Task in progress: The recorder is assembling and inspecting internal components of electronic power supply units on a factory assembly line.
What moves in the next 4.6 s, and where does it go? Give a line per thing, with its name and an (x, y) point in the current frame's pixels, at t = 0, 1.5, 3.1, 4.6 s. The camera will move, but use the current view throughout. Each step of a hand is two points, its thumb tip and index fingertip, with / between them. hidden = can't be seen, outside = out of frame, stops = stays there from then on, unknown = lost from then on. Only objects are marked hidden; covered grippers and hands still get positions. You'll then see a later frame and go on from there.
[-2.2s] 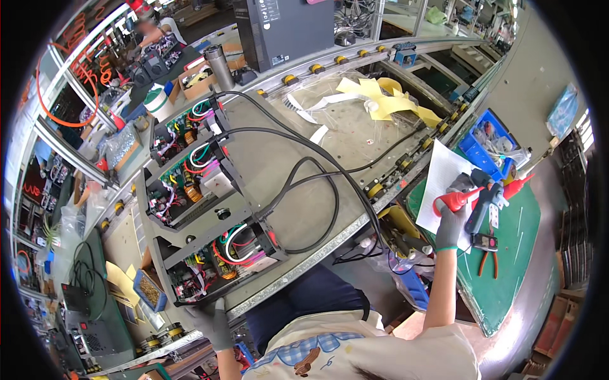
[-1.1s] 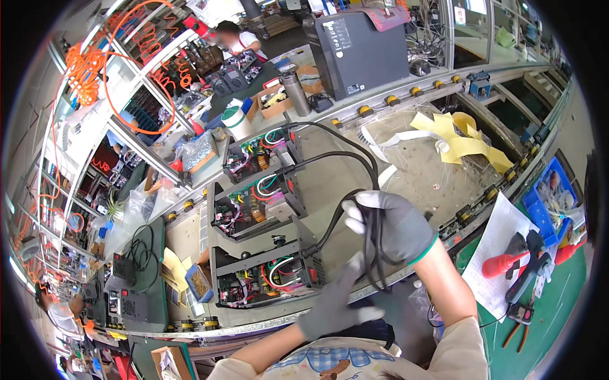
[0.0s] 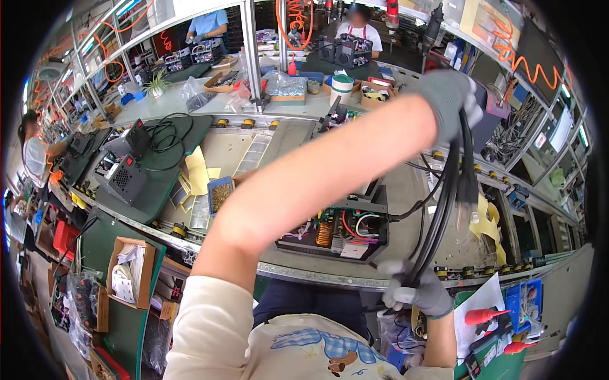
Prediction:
bunch of black power cords: (447, 195) (355, 197) hidden hidden
grey pallet board: (333, 204) (348, 201) (515, 200) hidden
open power supply chassis: (343, 119) (365, 131) hidden hidden
dark green pallet board: (147, 166) (147, 166) (145, 165) (230, 180)
grey vented power supply unit: (119, 177) (119, 177) (117, 162) (180, 180)
grey vented power supply unit: (129, 141) (129, 141) (126, 143) (177, 135)
left hand: (463, 83)/(463, 90) (277, 211)/(269, 198) (150, 187)/(146, 180) (241, 227)/(236, 218)
right hand: (417, 286)/(399, 257) (424, 162)/(427, 161) (473, 233)/(476, 225) (330, 232)/(331, 228)

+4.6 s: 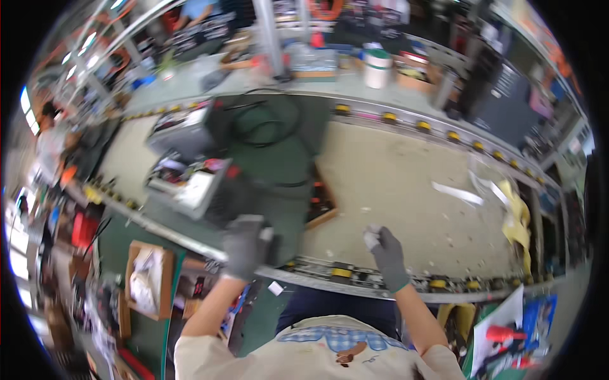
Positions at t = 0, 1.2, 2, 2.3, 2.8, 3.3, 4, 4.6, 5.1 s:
dark green pallet board: (252, 176) (371, 199) stops
grey vented power supply unit: (193, 185) (408, 230) (398, 242) (399, 243) (403, 239) (398, 243) stops
grey vented power supply unit: (186, 128) (355, 147) (409, 151) stops
yellow strip of silver labels: (214, 160) (214, 160) (214, 160) (214, 160) (218, 171) (328, 258) (305, 289) (298, 284) (329, 287)
left hand: (268, 233)/(261, 221) (311, 146)/(295, 134) (306, 157)/(296, 141) (213, 185)/(214, 175) (192, 153)/(196, 145) (302, 285)/(310, 255) (289, 301)/(320, 274) (295, 308)/(291, 291) (320, 307)/(320, 288)
right hand: (368, 238)/(368, 233) (464, 231)/(466, 210) (461, 238)/(467, 212) (459, 238)/(467, 216) (465, 241)/(468, 216) (355, 266)/(386, 235) (320, 273)/(318, 247) (308, 283)/(303, 261) (339, 288)/(339, 271)

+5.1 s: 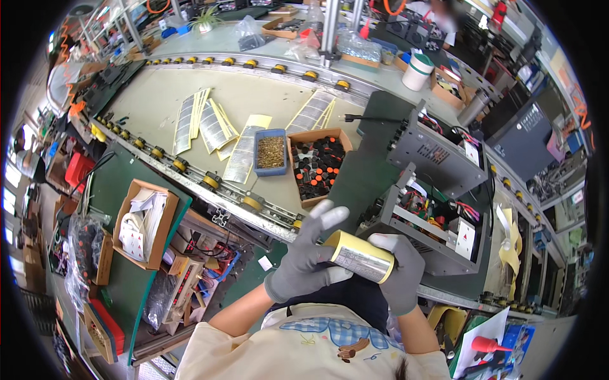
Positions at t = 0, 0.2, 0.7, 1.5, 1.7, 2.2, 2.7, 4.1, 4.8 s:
yellow strip of silver labels: (360, 256) (377, 267) (403, 283) (406, 284) (404, 285) (406, 284) (405, 285) (414, 284) (413, 283)
left hand: (347, 276)/(352, 255) (362, 279)/(370, 267) (392, 288)/(400, 282) (391, 289)/(402, 286) (392, 288)/(403, 286) (396, 287)/(405, 281) (402, 292)/(410, 282) (405, 298)/(419, 278) (404, 296)/(412, 284)
right hand: (369, 259)/(374, 241) (392, 269)/(390, 260) (397, 289)/(410, 281) (398, 293)/(410, 281) (399, 293)/(413, 283) (400, 291)/(416, 280) (402, 296)/(416, 285) (419, 289)/(433, 285) (425, 300)/(452, 287)

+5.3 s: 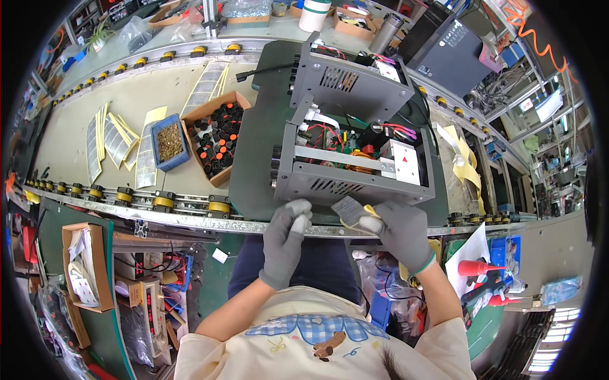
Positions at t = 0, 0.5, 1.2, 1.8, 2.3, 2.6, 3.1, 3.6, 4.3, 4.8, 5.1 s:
yellow strip of silver labels: (362, 218) (372, 212) (376, 212) (376, 213) (378, 220) (366, 225) (376, 215) (379, 230) (365, 235) (481, 223) (460, 130)
left hand: (302, 223)/(306, 209) (309, 218)/(315, 204) (314, 219)/(317, 204) (323, 222)/(324, 204) (323, 222)/(325, 205) (319, 221)/(324, 206) (324, 223)/(327, 208) (349, 215)/(357, 201) (355, 218)/(363, 199) (399, 232)/(400, 223) (442, 171)/(433, 128)
right hand: (365, 221)/(376, 213) (374, 214)/(384, 205) (380, 213)/(387, 203) (380, 213)/(387, 203) (380, 223)/(393, 220) (372, 230)/(387, 225) (380, 215)/(390, 211) (384, 220)/(388, 206) (404, 223)/(403, 211) (489, 193)/(500, 184) (474, 109)/(487, 91)

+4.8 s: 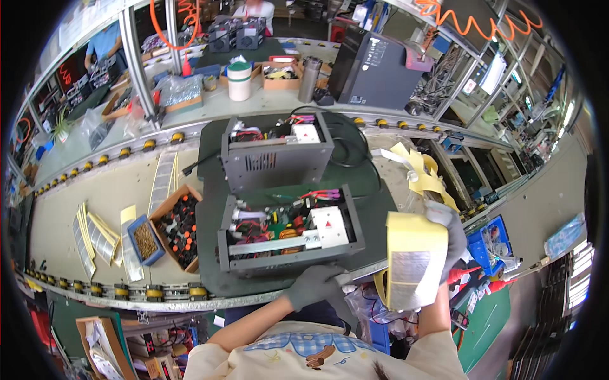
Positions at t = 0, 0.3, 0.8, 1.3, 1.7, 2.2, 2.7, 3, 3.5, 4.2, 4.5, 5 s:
grey vented power supply unit: (276, 152) (276, 152) (276, 152) (276, 152) (276, 152) (276, 152) (276, 152) (276, 152) (276, 152) (289, 144) (291, 135) (291, 133)
yellow strip of silver labels: (415, 258) (356, 197) (272, 189) (257, 193) (258, 190) (247, 178) (244, 171) (246, 177) (260, 179) (319, 157) (298, 166) (305, 166)
left hand: (346, 282)/(348, 271) (345, 240)/(336, 198) (263, 196)/(262, 179) (239, 178)/(246, 167) (237, 171)/(246, 163) (246, 175)/(247, 159) (247, 180)/(250, 167) (252, 185)/(254, 168) (260, 142)/(259, 143) (255, 152)/(260, 135) (257, 144)/(262, 129) (257, 146)/(264, 125)
right hand: (418, 227)/(428, 215) (369, 167)/(376, 145) (295, 160)/(281, 152) (247, 155)/(253, 152) (243, 151)/(250, 150) (244, 156)/(248, 146) (245, 183)/(248, 162) (254, 190)/(248, 175) (272, 118)/(279, 99) (317, 146)/(324, 142) (287, 159)/(293, 154) (295, 154)/(304, 152)

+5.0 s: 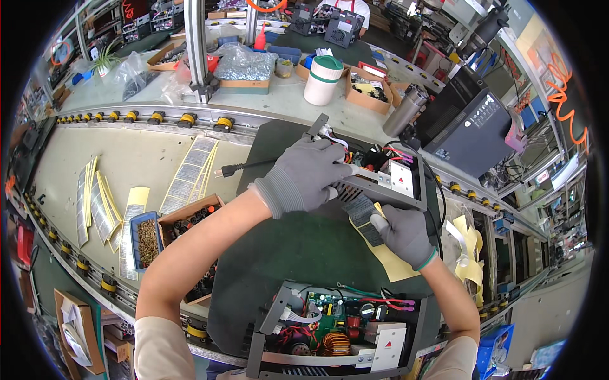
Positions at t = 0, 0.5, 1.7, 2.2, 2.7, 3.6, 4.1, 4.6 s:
grey vented power supply unit: (369, 176) (369, 176) (359, 177) (357, 179) (369, 185) (324, 231) (306, 230) (306, 230)
yellow strip of silver labels: (379, 237) (381, 237) (381, 236) (487, 240) (179, 103) (129, 215) stops
blue hot glue gun: hidden hidden hidden hidden hidden outside outside (518, 358)
left hand: (331, 192)/(351, 169) (332, 193)/(349, 170) (360, 199)/(387, 176) (386, 214)/(401, 190) (386, 234)/(392, 220) (344, 286)/(324, 254) (391, 298)/(399, 283) (474, 354)/(502, 318)
right hand: (374, 220)/(386, 221) (377, 219)/(388, 219) (399, 248)/(401, 238) (509, 237)/(506, 225) (193, 109)/(215, 101) outside outside outside/(501, 347)

